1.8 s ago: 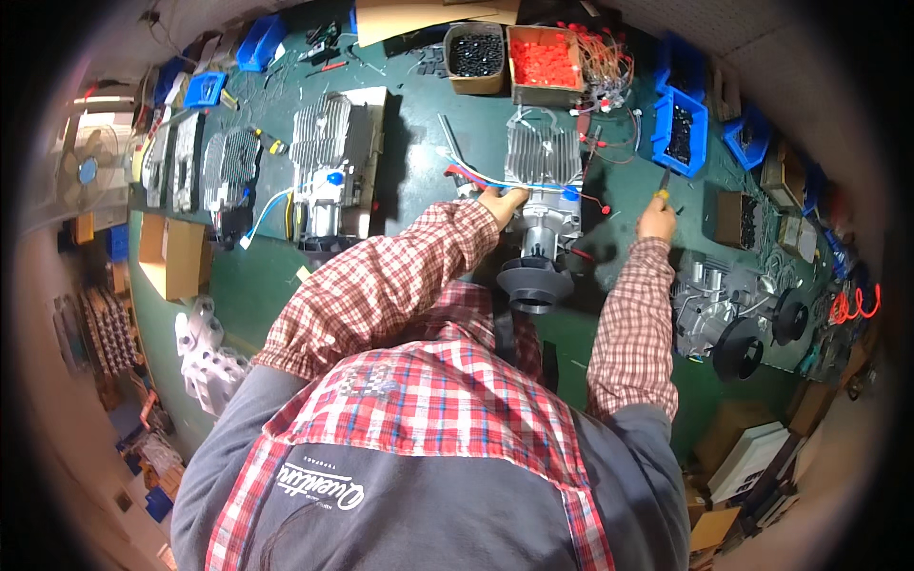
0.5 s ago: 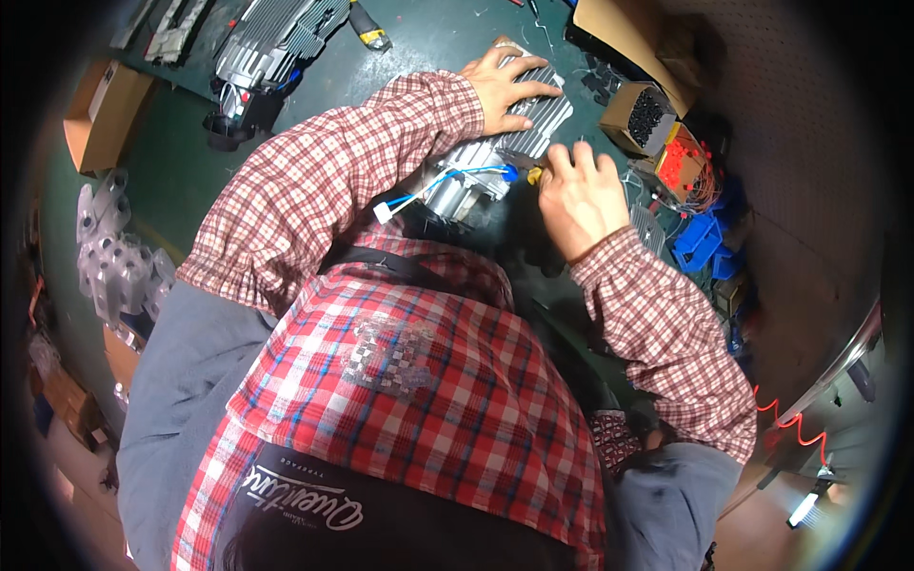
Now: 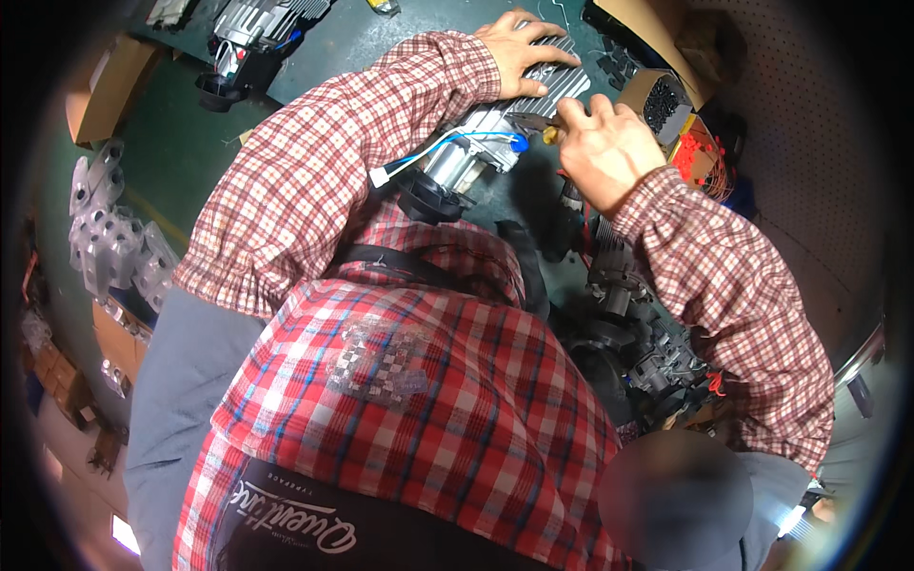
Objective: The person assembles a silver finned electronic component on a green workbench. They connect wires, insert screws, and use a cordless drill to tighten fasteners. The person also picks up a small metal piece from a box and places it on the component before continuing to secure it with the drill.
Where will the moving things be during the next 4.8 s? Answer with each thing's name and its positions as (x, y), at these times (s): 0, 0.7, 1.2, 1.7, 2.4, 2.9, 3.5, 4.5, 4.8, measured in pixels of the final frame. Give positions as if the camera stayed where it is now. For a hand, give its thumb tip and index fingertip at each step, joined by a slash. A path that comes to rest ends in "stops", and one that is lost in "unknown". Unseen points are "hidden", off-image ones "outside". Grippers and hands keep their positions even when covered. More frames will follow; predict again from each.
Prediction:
yellow-handled needle-nose pliers: (550, 133) (557, 139) (551, 134) (553, 111) (562, 150) (509, 176) (537, 168) (545, 168) (539, 182)
left hand: (548, 82)/(568, 56) (534, 92)/(574, 61) (533, 87)/(573, 57) (546, 85)/(586, 57) (499, 86)/(532, 49) (414, 120)/(533, 88) (451, 136)/(562, 105) (454, 144)/(529, 152) (446, 146)/(513, 144)
right hand: (577, 146)/(580, 135) (573, 156)/(581, 146) (576, 153)/(577, 141) (585, 129)/(584, 109) (565, 181)/(579, 168) (505, 178)/(483, 194) (523, 165)/(513, 199) (526, 193)/(545, 219) (522, 207)/(540, 224)

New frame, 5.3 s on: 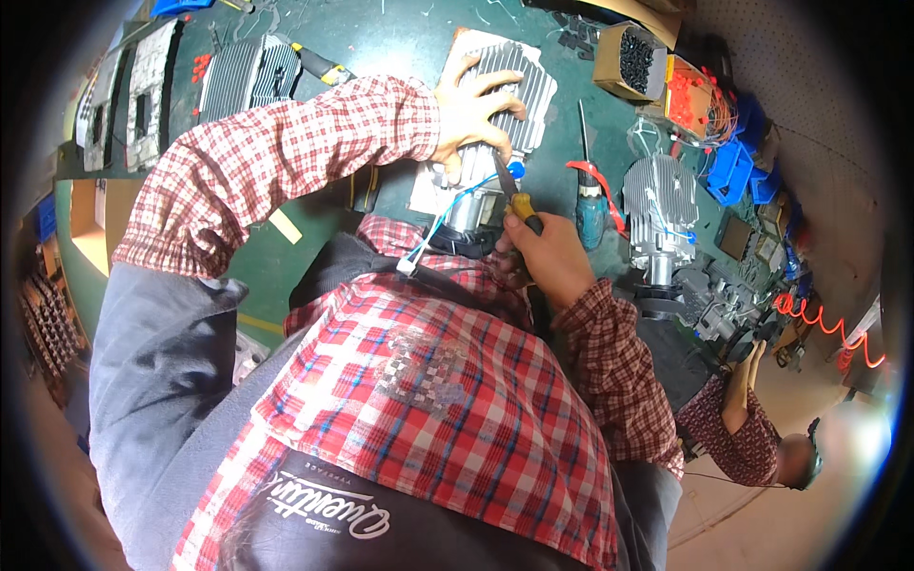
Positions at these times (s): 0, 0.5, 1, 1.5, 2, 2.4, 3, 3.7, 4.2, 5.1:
yellow-handled needle-nose pliers: (518, 204) (523, 201) (534, 202) (547, 192) (520, 204) (522, 196) (564, 217) (506, 206) (525, 195) (540, 191)
blue and yellow wire with white connector: (450, 206) (450, 206) (450, 206) (450, 206) (450, 206) (450, 206) (450, 206) (568, 104) (544, 121) (528, 124)
left hand: (439, 173)/(502, 159) (456, 179)/(509, 162) (471, 181)/(523, 165) (470, 186)/(528, 169) (441, 172)/(508, 156) (441, 170)/(503, 158) (457, 176)/(514, 158) (535, 120)/(539, 106) (537, 118)/(550, 111) (557, 115)/(561, 105)
right hand: (506, 219)/(505, 238) (510, 212)/(505, 236) (518, 224)/(538, 240) (533, 218)/(553, 245) (504, 220)/(505, 234) (507, 224)/(531, 230) (550, 240)/(564, 244) (493, 222)/(489, 228) (511, 210)/(515, 215) (536, 212)/(552, 212)

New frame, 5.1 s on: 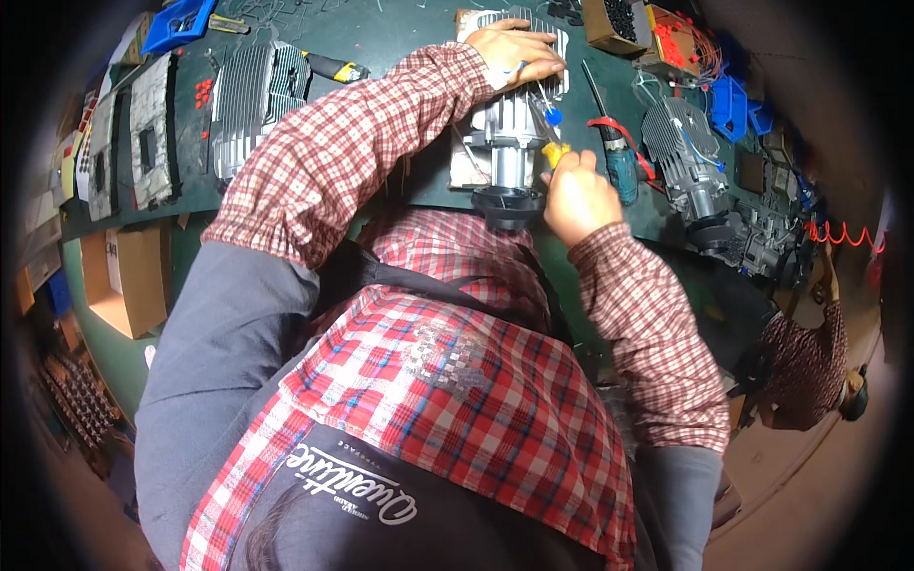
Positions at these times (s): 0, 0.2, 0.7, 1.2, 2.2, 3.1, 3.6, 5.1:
yellow-handled needle-nose pliers: (554, 151) (546, 137) (549, 156) (558, 150) (541, 158) (551, 169) (582, 155) (539, 104)
blue and yellow wire with white connector: (524, 69) (526, 65) (518, 80) (526, 80) (522, 69) (522, 60) (502, 159) (449, 123)
left hand: (554, 73)/(556, 65) (551, 77)/(548, 65) (547, 88)/(541, 83) (570, 82)/(574, 83) (541, 80)/(530, 80) (542, 70)/(532, 79) (502, 176)/(514, 161) (519, 118)/(430, 84)
right hand: (554, 173)/(570, 171) (561, 160)/(569, 154) (530, 167)/(534, 174) (554, 174)/(572, 171) (522, 175)/(536, 171) (537, 193)/(557, 186) (575, 180)/(591, 174) (576, 105)/(575, 95)

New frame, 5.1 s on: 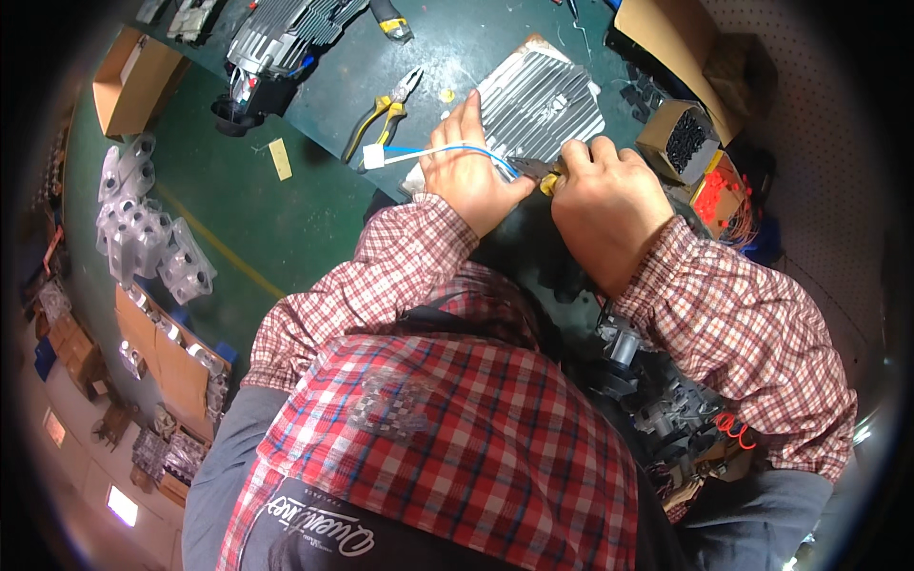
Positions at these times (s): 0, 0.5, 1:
right hand: (582, 203)/(589, 194) (580, 194)/(585, 182) (585, 179)/(594, 167)

